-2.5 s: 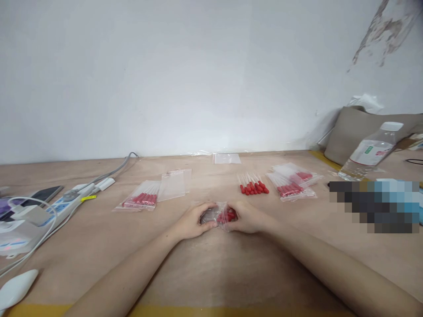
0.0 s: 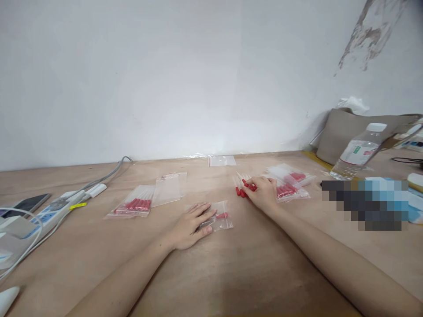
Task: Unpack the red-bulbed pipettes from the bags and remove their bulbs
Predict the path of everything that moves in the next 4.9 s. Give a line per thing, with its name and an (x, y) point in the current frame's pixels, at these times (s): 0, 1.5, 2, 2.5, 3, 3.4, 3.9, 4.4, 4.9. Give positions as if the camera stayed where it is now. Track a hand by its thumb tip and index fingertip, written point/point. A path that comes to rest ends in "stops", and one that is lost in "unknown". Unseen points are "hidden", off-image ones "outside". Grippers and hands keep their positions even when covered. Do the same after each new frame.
clear zip bag: (216, 217) (203, 221) (202, 221) (197, 222) (170, 188) (166, 189) stops
clear zip bag: (137, 200) (137, 200) (137, 200) (137, 200) (137, 200) (135, 191) (132, 181) (211, 211) (207, 206)
red-bulbed pipette: (218, 217) (257, 181) (254, 185) hidden hidden hidden hidden hidden hidden
left hand: (211, 230)/(217, 211) (212, 220)/(218, 207) (201, 201)/(204, 198) (192, 212)/(188, 204) (164, 183)/(160, 179) unknown
right hand: (245, 185)/(247, 187) (255, 179)/(257, 179) (246, 186)/(247, 189) (234, 217)/(232, 218) (241, 219)/(239, 222) (240, 219)/(238, 222) (240, 219)/(238, 221) (230, 223)/(222, 221) (226, 219)/(226, 221)

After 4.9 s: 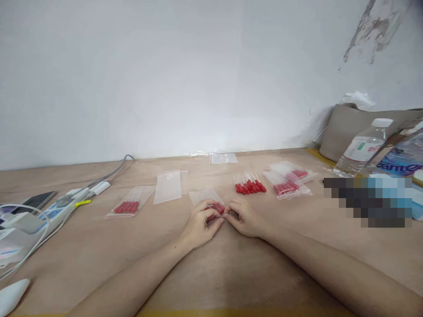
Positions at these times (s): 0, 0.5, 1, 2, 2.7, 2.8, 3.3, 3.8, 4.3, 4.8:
clear zip bag: (208, 203) (208, 202) (209, 202) (221, 218) (215, 217) (215, 217) (213, 214) (210, 211) (210, 211) (214, 215)
bunch of red-bulbed pipettes: hidden hidden hidden hidden (219, 215) (221, 214) (238, 191) (231, 181) stops
left hand: (223, 220)/(223, 220) (217, 214)/(219, 219) (217, 213)/(220, 218) (214, 222)/(218, 211) (212, 217)/(214, 212) (211, 217)/(214, 212) (206, 215)/(209, 211) (204, 214)/(205, 210) (204, 214)/(205, 210) (209, 221)/(213, 207)
right hand: (227, 216)/(228, 218) (227, 214)/(221, 217) (223, 214)/(220, 217) (232, 214)/(232, 211) (226, 219)/(228, 217) (227, 219)/(227, 215) (249, 188)/(244, 185) (230, 187)/(226, 185) (231, 193)/(230, 194) (224, 226)/(223, 217)

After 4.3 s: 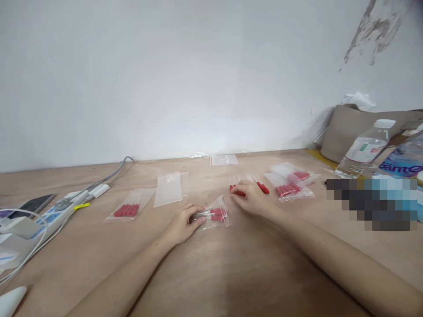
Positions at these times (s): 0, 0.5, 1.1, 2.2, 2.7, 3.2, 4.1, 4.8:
clear zip bag: (212, 215) (216, 219) (218, 223) hidden (221, 222) (219, 223) (214, 226) (209, 228)
bunch of red-bulbed pipettes: hidden (218, 217) (226, 218) (257, 167) (243, 181) hidden hidden hidden
red-bulbed pipette: hidden hidden hidden (228, 228) (228, 228) (228, 228) (261, 162) hidden
left hand: (205, 217)/(207, 213) (210, 225)/(214, 210) (212, 229)/(217, 210) unknown
right hand: (233, 195)/(231, 197) (226, 229)/(225, 220) (230, 232)/(227, 221) (264, 166)/(263, 163) (241, 186)/(238, 187) (241, 194)/(240, 196) (270, 164)/(273, 163) (230, 235)/(227, 228)

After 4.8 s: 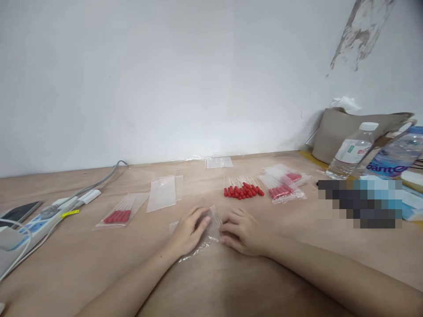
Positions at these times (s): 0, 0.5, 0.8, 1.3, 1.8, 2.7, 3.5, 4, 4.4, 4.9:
clear zip bag: (200, 232) (197, 234) (168, 195) stops
clear zip bag: (122, 210) (122, 210) (122, 210) (125, 207) (179, 195) (220, 252) (208, 255) (205, 256) stops
left hand: (207, 218)/(211, 209) (196, 218)/(188, 221) (166, 189)/(160, 189) (136, 206)/(129, 211) (170, 201)/(174, 200) (214, 214)/(217, 209) (216, 220)/(222, 220) (216, 224)/(222, 224) (218, 225)/(224, 226) (217, 223)/(219, 230)
right hand: (223, 239)/(221, 232) (248, 183)/(252, 182) (242, 182)/(247, 188) (250, 197)/(249, 197) (245, 204)/(243, 203) (225, 216)/(227, 220) (223, 225)/(227, 226) (229, 226)/(222, 228) (229, 228)/(228, 231) (227, 223)/(228, 229)

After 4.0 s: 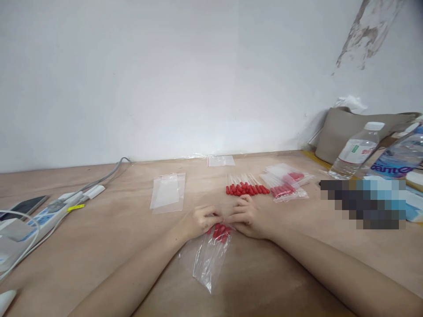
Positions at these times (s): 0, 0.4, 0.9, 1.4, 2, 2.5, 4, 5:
clear zip bag: (208, 251) (205, 253) (208, 252) (215, 234) (221, 220) (220, 218) (215, 216) (215, 216)
bunch of red-bulbed pipettes: hidden hidden hidden hidden hidden (226, 216) (266, 162) hidden
left hand: (219, 221)/(224, 222) (220, 222)/(227, 224) (220, 220)/(221, 227) (222, 221)/(227, 214) (217, 230)/(223, 213) (216, 228)/(221, 211) (212, 225)/(215, 210) (212, 224)/(216, 211)
right hand: (232, 223)/(225, 225) (232, 225)/(231, 228) (230, 221)/(231, 227) (234, 222)/(235, 224) (234, 216)/(225, 207) (229, 228)/(225, 216) (274, 167)/(271, 160) (246, 194)/(246, 196)

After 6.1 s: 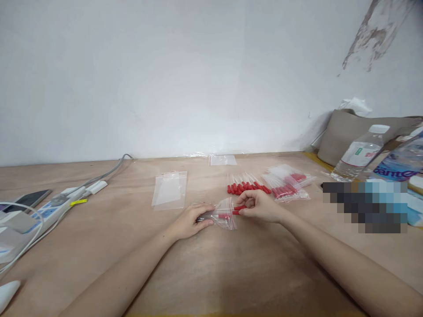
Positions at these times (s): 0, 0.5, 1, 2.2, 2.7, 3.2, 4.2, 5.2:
clear zip bag: (218, 215) (218, 215) (218, 215) (217, 211) (218, 212) (208, 219) (172, 191) (169, 191)
clear zip bag with red-bulbed pipettes: (291, 173) (291, 173) (291, 173) (291, 173) (291, 173) (291, 173) (290, 162) (221, 221)
bunch of red-bulbed pipettes: (232, 210) (266, 167) (265, 183) hidden hidden hidden hidden hidden
red-bulbed pipette: (218, 217) (218, 216) (219, 216) (258, 168) (257, 183) hidden hidden hidden
left hand: (214, 222)/(218, 209) (213, 222)/(217, 208) (213, 222)/(217, 209) (213, 226)/(213, 209) (216, 224)/(221, 209) (203, 209)/(204, 203) (174, 192)/(167, 185) (203, 208)/(204, 197)
right hand: (238, 214)/(238, 207) (273, 171)/(270, 168) (265, 180)/(261, 172) (266, 169)/(269, 167) (250, 187)/(251, 188) (230, 216)/(223, 209) (295, 158)/(295, 159) (238, 219)/(237, 203)

